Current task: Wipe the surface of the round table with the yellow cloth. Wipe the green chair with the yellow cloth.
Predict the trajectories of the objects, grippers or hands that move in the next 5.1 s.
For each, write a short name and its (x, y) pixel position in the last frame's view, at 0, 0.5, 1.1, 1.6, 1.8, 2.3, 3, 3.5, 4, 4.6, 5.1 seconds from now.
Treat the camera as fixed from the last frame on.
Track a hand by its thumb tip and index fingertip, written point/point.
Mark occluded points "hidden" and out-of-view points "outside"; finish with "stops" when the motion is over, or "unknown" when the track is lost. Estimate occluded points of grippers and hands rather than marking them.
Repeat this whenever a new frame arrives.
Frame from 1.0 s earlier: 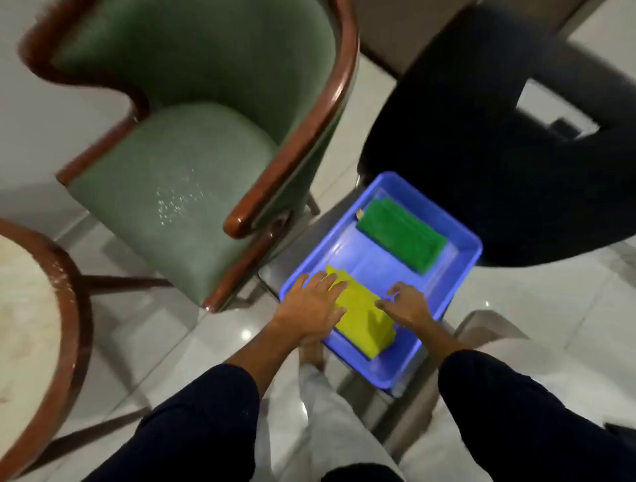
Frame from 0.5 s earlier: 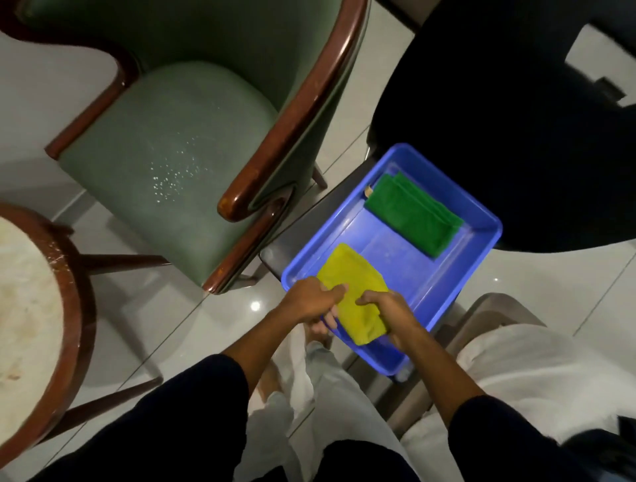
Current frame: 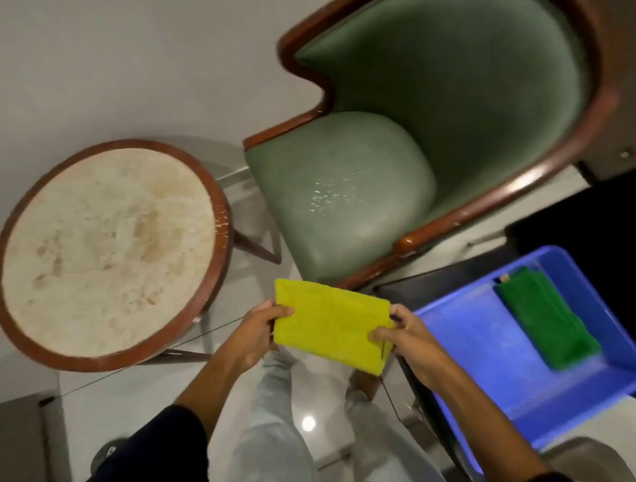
yellow cloth: (331, 325) (196, 255) (163, 172) (200, 182) (152, 216) (182, 251) (325, 218) (348, 156) (409, 188) (309, 244) (322, 177)
left hand: (295, 313)/(299, 301) (154, 265)/(141, 253) (129, 233)/(116, 219) (125, 231)/(114, 219) (115, 227)/(116, 218) (176, 248)/(185, 219) (285, 196)/(290, 176) (292, 158)/(288, 142) (291, 158)/(288, 142) (290, 160)/(291, 145) (292, 147)/(297, 145)
right hand: (369, 338)/(372, 317) (207, 249)/(234, 234) (144, 185)/(159, 167) (186, 186)/(201, 166) (144, 228)/(141, 204) (199, 261)/(218, 259) (349, 208)/(372, 198) (340, 148)/(355, 134) (404, 170)/(429, 178) (301, 252)/(304, 233) (304, 181)/(313, 167)

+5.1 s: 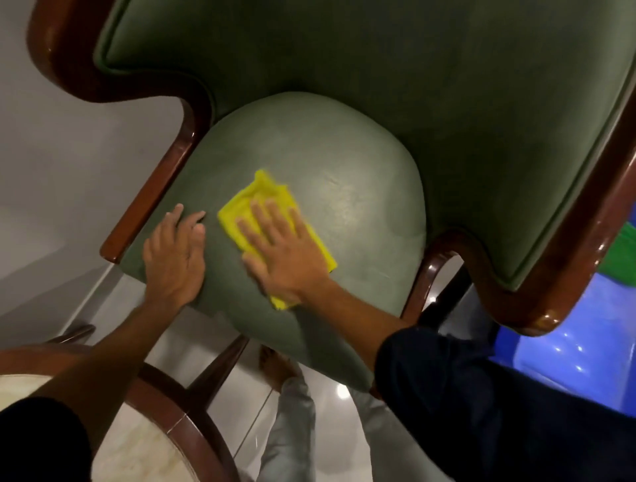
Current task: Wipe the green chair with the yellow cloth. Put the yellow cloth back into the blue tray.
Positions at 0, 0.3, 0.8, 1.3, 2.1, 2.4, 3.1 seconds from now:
yellow cloth: (275, 238) (300, 314) (442, 173) outside outside outside outside
left hand: (199, 225)/(198, 210) (291, 302)/(295, 248) (412, 166)/(403, 145) outside outside outside unknown
right hand: (254, 263)/(250, 231) (315, 322)/(341, 305) (513, 143)/(549, 112) outside outside (595, 45)/outside outside

